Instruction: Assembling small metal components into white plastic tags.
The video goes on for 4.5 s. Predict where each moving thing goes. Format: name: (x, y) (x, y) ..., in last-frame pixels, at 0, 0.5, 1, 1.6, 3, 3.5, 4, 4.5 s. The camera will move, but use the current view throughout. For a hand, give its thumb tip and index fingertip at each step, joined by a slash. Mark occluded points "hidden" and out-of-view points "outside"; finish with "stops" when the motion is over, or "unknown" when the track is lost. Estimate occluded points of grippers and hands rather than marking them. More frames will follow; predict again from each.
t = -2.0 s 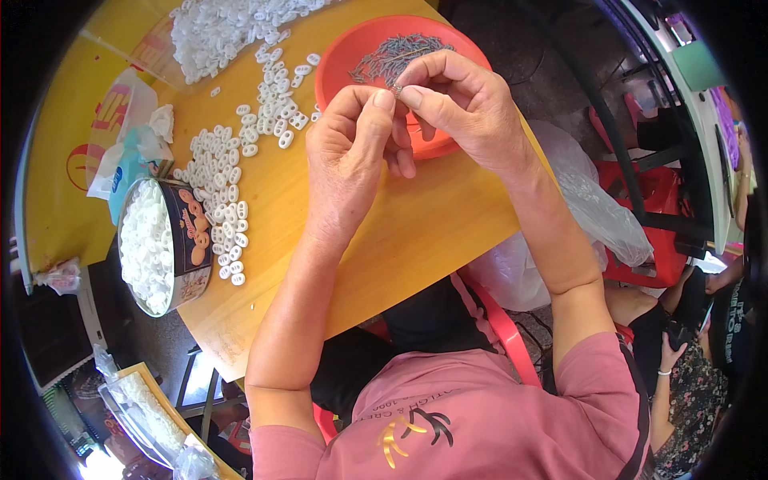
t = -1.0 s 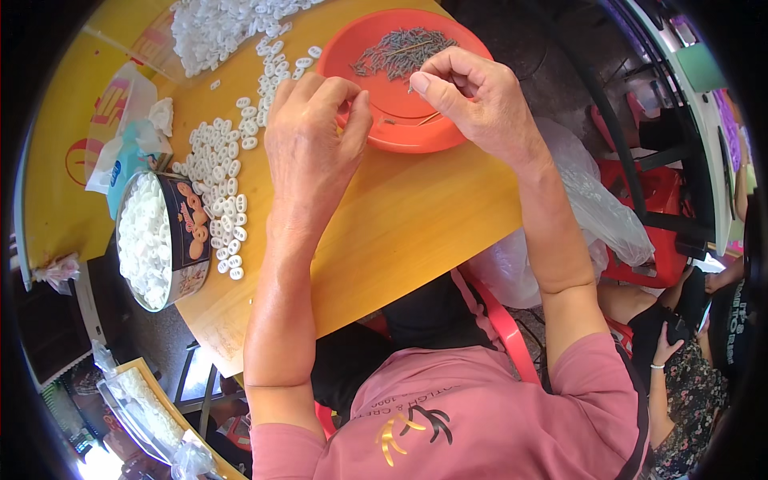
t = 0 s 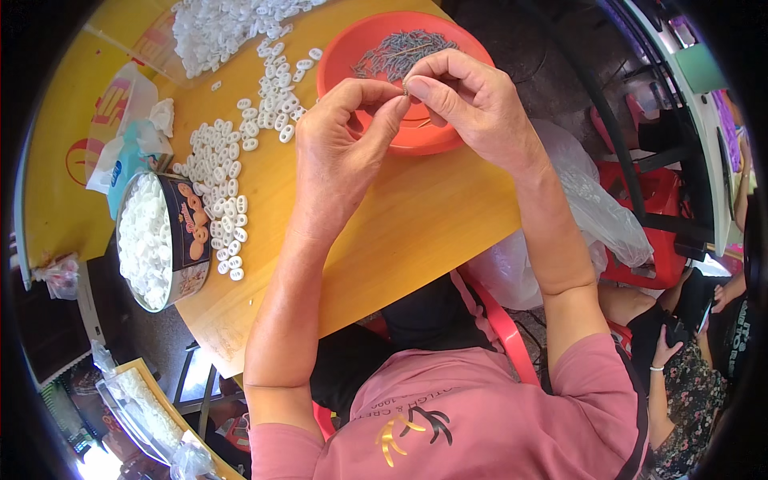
small metal spring pin: (404, 91) (398, 85) (405, 87) (403, 89) hidden (346, 209) (336, 214) (309, 233)
small white plastic insert: hidden hidden hidden hidden (307, 252) (309, 247) (302, 235) (283, 258)
left hand: (401, 104)/(394, 99) (395, 94)/(392, 98) (403, 96)/(399, 91) (402, 98)/(391, 92) (276, 225)/(275, 216) (307, 254)/(297, 241) (308, 240)/(299, 230) (286, 261)/(291, 248)
right hand: (417, 86)/(414, 85) (415, 89)/(409, 84) (416, 83)/(412, 80) (413, 89)/(408, 88) (414, 93)/(419, 92) (360, 210)/(360, 199) (347, 220)/(333, 208) (321, 236)/(306, 221)

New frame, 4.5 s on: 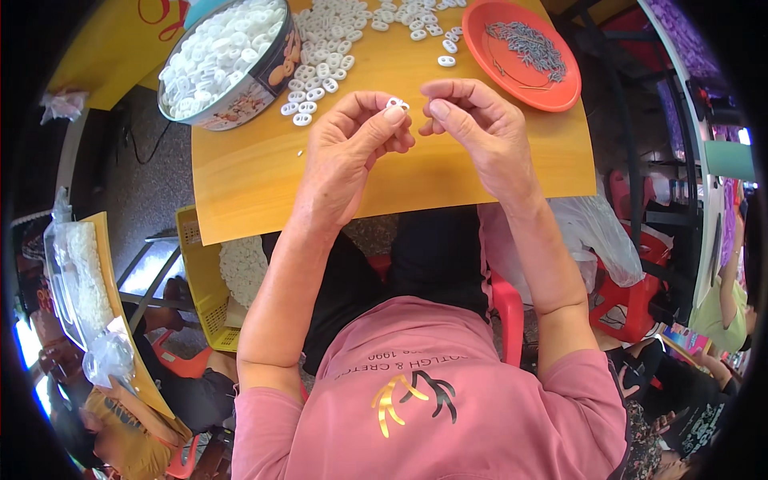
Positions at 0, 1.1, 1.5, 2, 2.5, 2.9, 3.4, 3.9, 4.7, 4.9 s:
small metal spring pin: (426, 101) (412, 108) (411, 112) (411, 114) (412, 116) (403, 113) (401, 118) (386, 113) (362, 107) (363, 107)
small white plastic insert: (397, 106) (403, 113) (401, 112) (401, 116) (404, 117) (396, 114) (393, 118) (389, 116) (352, 112) (353, 112)
white oval plastic shell: (446, 61) (446, 61) (446, 61) (446, 61) (446, 61) (446, 61) (446, 61) (446, 61) (386, 70) (387, 72)
left hand: (396, 110)/(400, 106) (402, 113)/(403, 118) (404, 115)/(403, 118) (404, 118)/(403, 123) (405, 119)/(403, 123) (394, 114)/(389, 119) (391, 117)/(393, 125) (389, 119)/(388, 125) (350, 115)/(355, 116) (350, 116)/(355, 116)
right hand: (440, 107)/(426, 92) (427, 100)/(416, 101) (420, 104)/(418, 106) (416, 108)/(417, 115) (415, 111)/(428, 114) (410, 107)/(414, 111) (406, 111)/(415, 106) (399, 115)/(406, 114) (391, 70)/(392, 63) (395, 73)/(393, 66)

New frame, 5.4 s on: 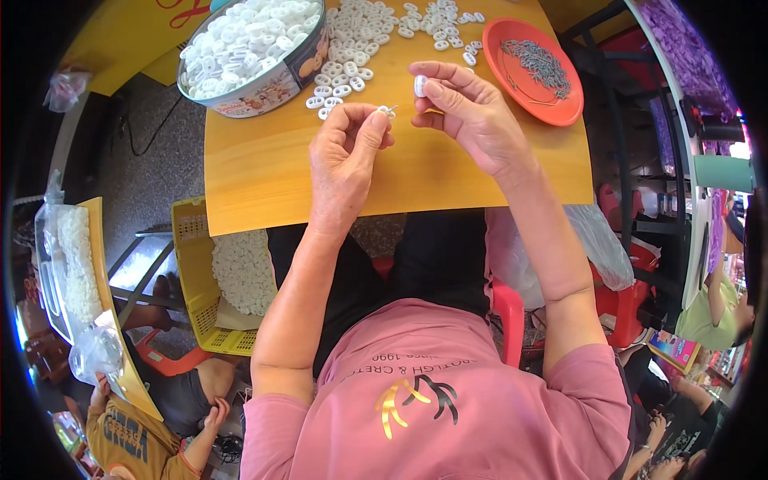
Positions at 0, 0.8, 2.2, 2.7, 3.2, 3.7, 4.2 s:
white oval plastic shell: (420, 86) (386, 101) (404, 98) (395, 99) (389, 100) (381, 102) (390, 98)
left hand: (380, 115)/(383, 118) (371, 113)/(376, 112) (377, 115)/(381, 117) (377, 114)/(380, 116) (376, 112)/(378, 117) (374, 112)/(377, 115) (371, 112)/(374, 103)
right hand: (433, 84)/(417, 73) (410, 100)/(400, 98) (420, 98)/(417, 97) (414, 100)/(408, 98) (401, 103)/(403, 90) (393, 109)/(393, 100) (408, 103)/(407, 81)

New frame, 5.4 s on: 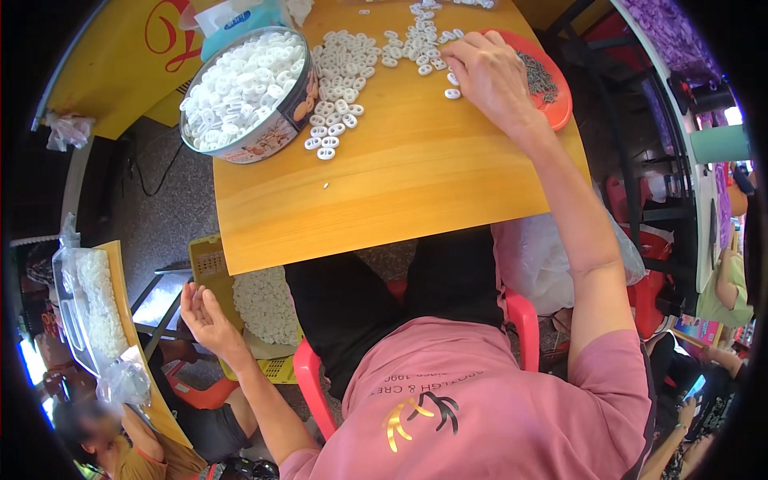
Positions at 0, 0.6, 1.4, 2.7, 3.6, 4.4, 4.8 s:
white oval plastic shell: (425, 70) (401, 92) (393, 99) stops
small white plastic insert: hidden hidden hidden (402, 131) (436, 143) (435, 140) (436, 135)
left hand: (206, 291)/(188, 281) (351, 199)/(349, 179) (407, 161)/(410, 148) (404, 143)/(400, 132) (432, 146)/(433, 141) (432, 144)/(433, 141) (432, 137)/(435, 137)
right hand: (453, 59)/(449, 56) (422, 79)/(420, 69) (431, 79)/(430, 75) (421, 131)/(410, 123) (501, 93)/(502, 87) (496, 65)/(494, 60) (474, 95)/(462, 96)

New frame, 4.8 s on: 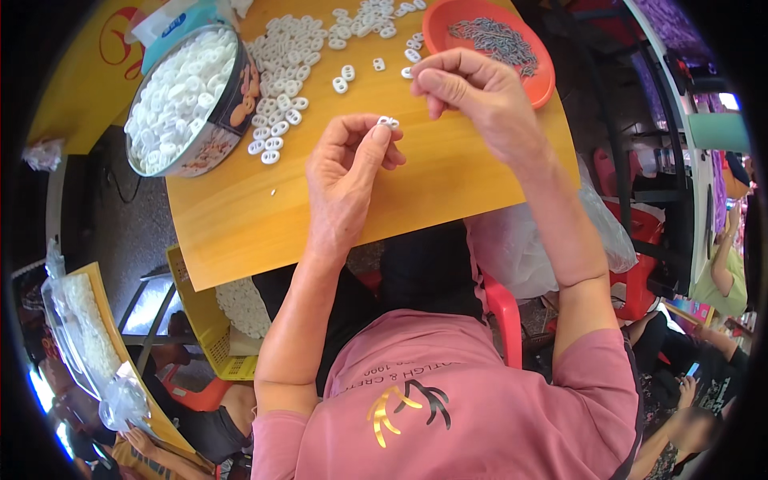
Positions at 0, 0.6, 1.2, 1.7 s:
right hand: (429, 73)/(417, 74) (403, 108)/(394, 114) (398, 118)/(410, 119) (393, 120)/(411, 124)

